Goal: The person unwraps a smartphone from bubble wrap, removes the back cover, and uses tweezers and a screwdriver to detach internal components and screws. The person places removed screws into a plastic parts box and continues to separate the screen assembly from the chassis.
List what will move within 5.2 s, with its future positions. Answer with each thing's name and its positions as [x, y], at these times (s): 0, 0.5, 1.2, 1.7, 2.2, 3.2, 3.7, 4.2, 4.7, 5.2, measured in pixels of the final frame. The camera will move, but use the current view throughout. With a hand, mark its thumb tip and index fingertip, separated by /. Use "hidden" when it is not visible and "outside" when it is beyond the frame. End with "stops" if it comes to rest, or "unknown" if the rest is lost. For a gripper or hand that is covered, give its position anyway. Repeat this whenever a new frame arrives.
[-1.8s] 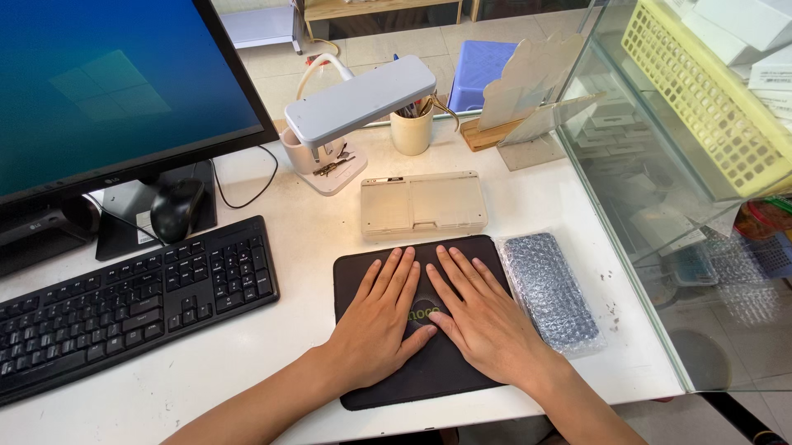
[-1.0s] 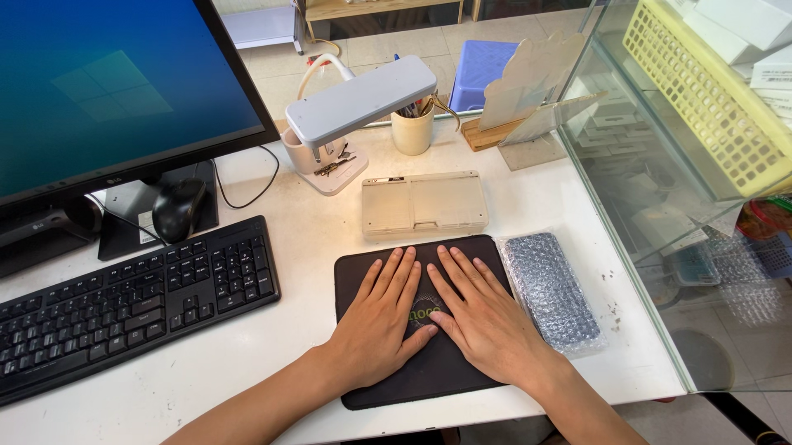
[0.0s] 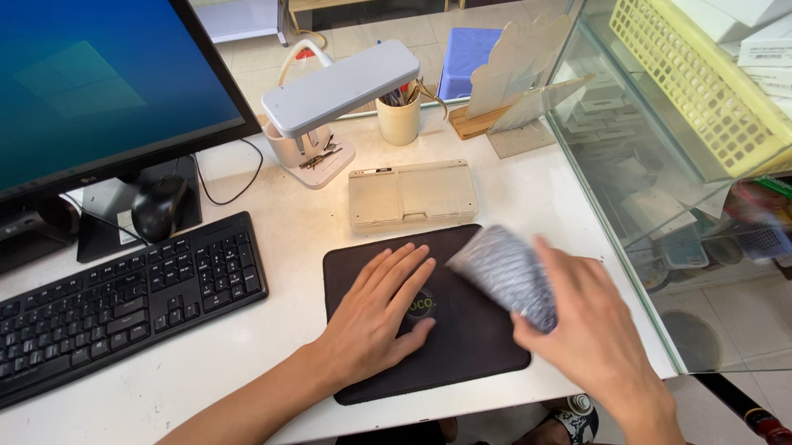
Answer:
bubble wrap sleeve: [505, 274] [435, 287] [442, 303] [431, 289] [276, 265] [197, 236] [197, 236] [197, 236] [197, 236] [213, 219]
blue smartphone with black screen: [510, 277] [428, 289] [439, 303] [484, 287] [481, 281] [402, 301] [402, 271] [409, 294] [393, 314] [332, 317]
white phone back housing: hidden hidden hidden hidden hidden [466, 290] [506, 289] [540, 238] [410, 257] [372, 276]
left hand: [429, 327]/[428, 259] [410, 323]/[406, 252] [406, 337]/[422, 262] [397, 321]/[404, 252] [274, 310]/[241, 231] [398, 346]/[399, 273] [382, 318]/[382, 249] [402, 342]/[403, 273] [408, 347]/[412, 285] [234, 223]/[199, 183]
right hand: [516, 320]/[545, 238] [503, 273]/[500, 257] [482, 310]/[470, 301] [539, 279]/[528, 280] [545, 267]/[532, 266] [482, 283]/[467, 290] [569, 277]/[552, 270] [610, 251]/[606, 234] [479, 283]/[477, 277] [439, 316]/[437, 302]

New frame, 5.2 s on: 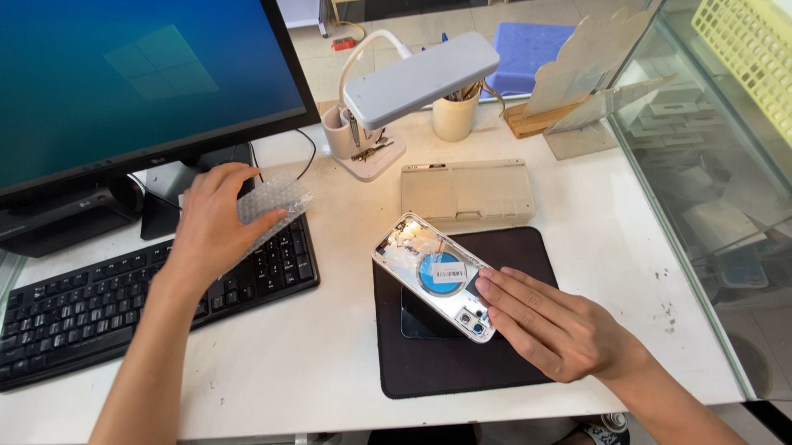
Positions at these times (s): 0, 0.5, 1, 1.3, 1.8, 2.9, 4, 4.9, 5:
bubble wrap sleeve: [266, 208] [276, 200] [228, 258] stops
blue smartphone with black screen: [431, 321] [431, 321] [431, 321] [431, 321] [442, 294] [475, 296] [471, 286] [474, 291] [477, 293]
white phone back housing: [437, 276] [435, 278] [393, 266] [376, 276] [250, 219] [258, 221] stops
left hand: [287, 213]/[255, 171] [304, 219]/[271, 171] [364, 299]/[372, 203] [365, 311]/[386, 232] [269, 255]/[258, 196] [434, 341]/[442, 270] [433, 330]/[434, 236] [435, 334]/[439, 245] [433, 335]/[440, 243]
right hand: [495, 320]/[496, 306] [491, 322]/[491, 311] [453, 292]/[446, 278] [427, 280]/[415, 270] [474, 357]/[446, 261] [499, 341]/[478, 273] [480, 342]/[474, 267] [483, 345]/[479, 270] [482, 346]/[480, 272]

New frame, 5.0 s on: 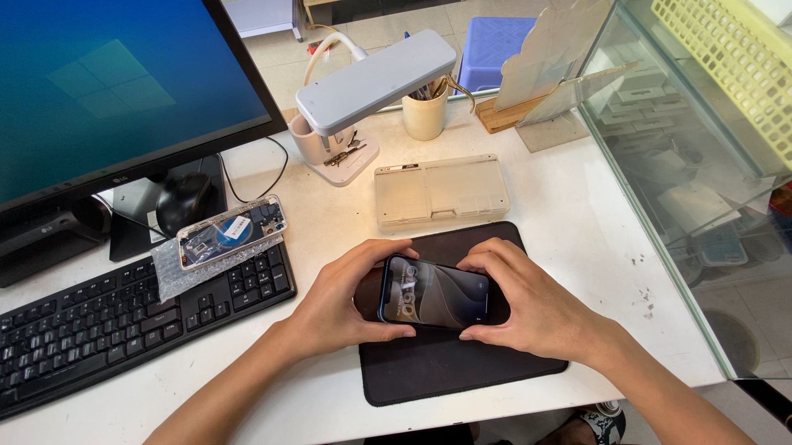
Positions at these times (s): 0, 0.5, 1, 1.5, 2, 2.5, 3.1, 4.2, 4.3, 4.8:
blue smartphone with black screen: [437, 295] [437, 291] [462, 298] [490, 280] [487, 284] [492, 284] [490, 291] [461, 296] [459, 293] [474, 310]
left hand: [411, 336]/[411, 242] [405, 322]/[423, 246] [423, 305]/[435, 230] [496, 297]/[448, 252] [450, 336]/[434, 280] [453, 336]/[430, 291] [459, 337]/[439, 287] [438, 328]/[426, 265] [438, 325]/[429, 262] [451, 343]/[439, 277]
right hand: [461, 343]/[456, 268] [462, 337]/[463, 254] [465, 349]/[505, 286] [439, 356]/[488, 308] [517, 349]/[532, 312] [522, 311]/[528, 265] [516, 304]/[517, 247] [715, 297]/[703, 294] [650, 272]/[652, 282] [629, 271]/[626, 270]

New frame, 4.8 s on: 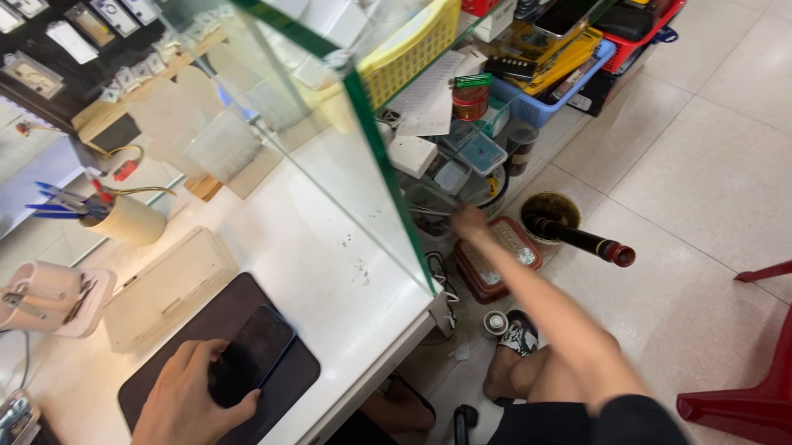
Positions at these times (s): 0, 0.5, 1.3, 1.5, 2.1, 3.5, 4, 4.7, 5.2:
blue smartphone with black screen: [251, 354] [195, 385] [182, 363] [193, 359] [147, 372] [154, 377] [154, 374] [151, 374] [184, 350]
plastic tub of tools: [429, 208] [559, 352] [242, 232] stops
thin metal pry card: hidden hidden hidden hidden hidden [177, 368] [180, 364] [191, 358] [233, 304]
left hand: [256, 392]/[222, 341] [192, 433]/[167, 378] [194, 400]/[153, 358] [204, 389]/[162, 362] [184, 378]/[85, 345] [204, 362]/[95, 363] [203, 362]/[96, 360] [183, 363]/[127, 358] [162, 354]/[162, 336]
right hand: [450, 208]/[454, 207] [601, 318]/[597, 300] [282, 222]/[294, 206] [254, 245]/[259, 217] [255, 230]/[235, 220] [175, 367]/[178, 363] [178, 366]/[182, 366] [182, 359]/[190, 355] [231, 304]/[227, 304]

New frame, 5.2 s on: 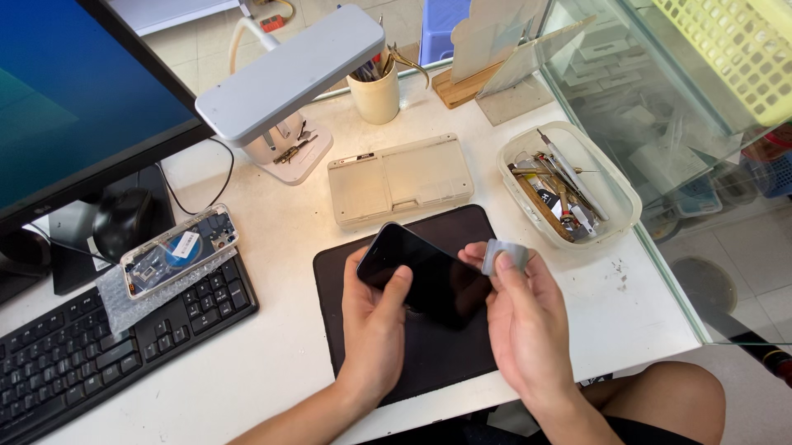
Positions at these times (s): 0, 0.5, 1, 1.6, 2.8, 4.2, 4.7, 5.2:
blue smartphone with black screen: [426, 277] [427, 308] [405, 310] [399, 312] [432, 309] stops
thin metal pry card: [505, 257] [477, 269] [410, 303] [406, 308] [410, 288] [521, 281] hidden hidden
left hand: [406, 270]/[392, 246] [401, 340]/[387, 264] [401, 348]/[380, 290] [401, 347]/[378, 288] [400, 338]/[387, 290] [399, 342]/[384, 277] stops
right hand: [506, 257]/[490, 252] [479, 271]/[478, 261] [424, 304]/[424, 294] [420, 309]/[421, 299] [416, 302]/[418, 283] [518, 302]/[529, 248] [477, 343]/[462, 273] [477, 341]/[467, 279]

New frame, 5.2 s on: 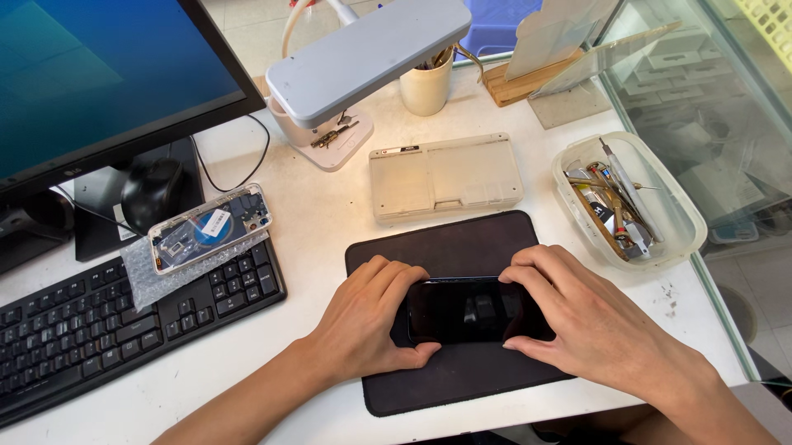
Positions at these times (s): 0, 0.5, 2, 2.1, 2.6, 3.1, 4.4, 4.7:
blue smartphone with black screen: [470, 309] [479, 300] [441, 302] [441, 300] [440, 322] stops
left hand: [429, 348]/[422, 276] [424, 317]/[410, 228] [404, 305]/[414, 268] [401, 303]/[412, 270] [405, 309]/[414, 285] [410, 310]/[419, 290] [407, 303]/[414, 285] [408, 302]/[413, 284]
right hand: [514, 352]/[510, 286] [501, 350]/[521, 276] [432, 369]/[489, 292] [462, 343]/[528, 247] [460, 383]/[524, 287] [494, 223]/[474, 177] [503, 127]/[496, 85] [490, 296]/[458, 253]

